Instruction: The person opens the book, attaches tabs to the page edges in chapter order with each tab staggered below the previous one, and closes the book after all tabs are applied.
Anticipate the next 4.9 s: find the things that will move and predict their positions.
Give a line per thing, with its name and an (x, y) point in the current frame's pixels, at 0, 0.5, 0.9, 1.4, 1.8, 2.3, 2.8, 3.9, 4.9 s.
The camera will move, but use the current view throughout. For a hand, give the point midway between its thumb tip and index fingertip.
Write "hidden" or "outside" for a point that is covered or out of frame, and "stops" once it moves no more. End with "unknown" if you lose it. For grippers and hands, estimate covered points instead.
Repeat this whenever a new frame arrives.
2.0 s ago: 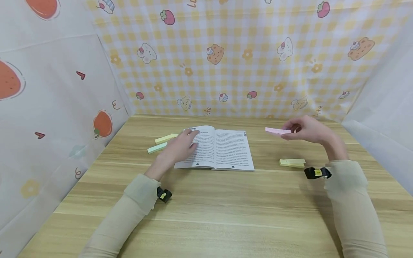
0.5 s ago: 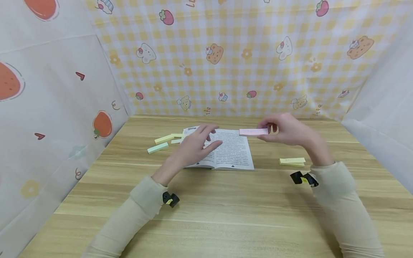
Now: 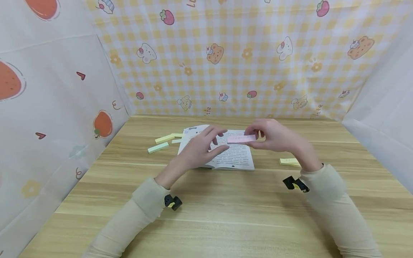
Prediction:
pink sticky tab pad: (241, 139) (234, 143) (233, 143) (232, 143) (231, 143) (230, 145) (226, 143) (211, 130) (191, 121)
single pink sticky tab: hidden hidden hidden (233, 141) (233, 140) (233, 139) (236, 133) (243, 127) (243, 126)
left hand: (226, 140) (227, 146) (227, 146) (226, 146) (225, 146) (225, 146) (221, 145) (204, 131) (185, 123)
right hand: (246, 142) (238, 146) (237, 146) (236, 143) (237, 141) (237, 140) (240, 135) (247, 130) (247, 129)

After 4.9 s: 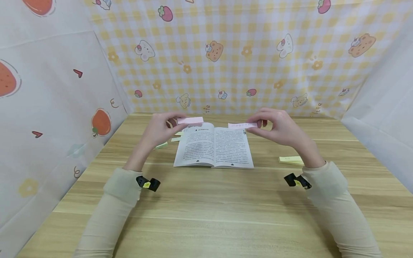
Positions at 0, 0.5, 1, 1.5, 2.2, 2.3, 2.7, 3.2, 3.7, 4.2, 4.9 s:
pink sticky tab pad: (190, 120) (179, 122) (175, 128) (170, 132) (165, 144) (163, 144) (160, 149) (159, 153) stops
left hand: (184, 122) (173, 123) (169, 128) (165, 134) (159, 144) (158, 145) (155, 150) (152, 155) (152, 156) (155, 152) (170, 130)

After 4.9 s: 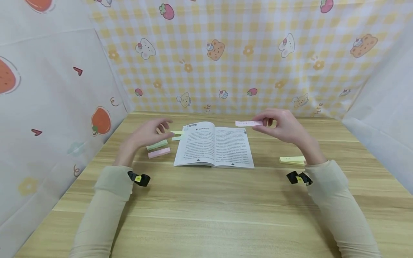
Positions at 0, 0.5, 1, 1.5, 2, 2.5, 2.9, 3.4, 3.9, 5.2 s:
single pink sticky tab: (249, 123) (251, 123) (252, 124) (253, 126) (254, 129) (256, 132) (256, 135) (256, 138) (255, 140) (255, 141)
left hand: (170, 129) (179, 126) (184, 124) (188, 123) (192, 126) (204, 129) (217, 132) (227, 138) (232, 143) (243, 148)
right hand: (253, 126) (255, 126) (256, 126) (256, 128) (257, 131) (257, 135) (258, 138) (258, 139) stops

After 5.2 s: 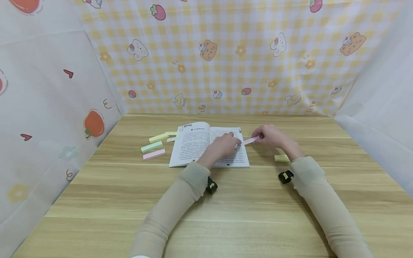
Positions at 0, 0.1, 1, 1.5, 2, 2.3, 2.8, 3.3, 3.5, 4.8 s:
right hand: (252, 141) (252, 141) (255, 139) (246, 141) (243, 146) stops

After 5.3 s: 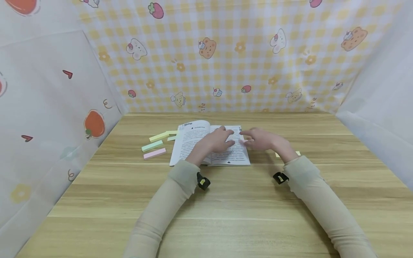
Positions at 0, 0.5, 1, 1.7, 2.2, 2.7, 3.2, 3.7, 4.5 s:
left hand: (232, 138) (230, 134) (222, 135) (210, 138) (204, 141) (200, 146) (196, 150) (192, 152) (191, 153)
right hand: (239, 138) (237, 137) (235, 139) (233, 144) (232, 148) (236, 152) (238, 157) stops

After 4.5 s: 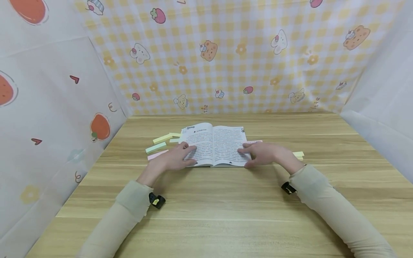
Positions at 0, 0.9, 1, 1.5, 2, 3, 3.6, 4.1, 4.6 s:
left hand: (194, 154) (195, 155) (196, 155) (202, 155) (209, 154) (214, 155) stops
right hand: (239, 159) (236, 159) (236, 159) (234, 160) (232, 160) (230, 162) (230, 161) (232, 147) (241, 132)

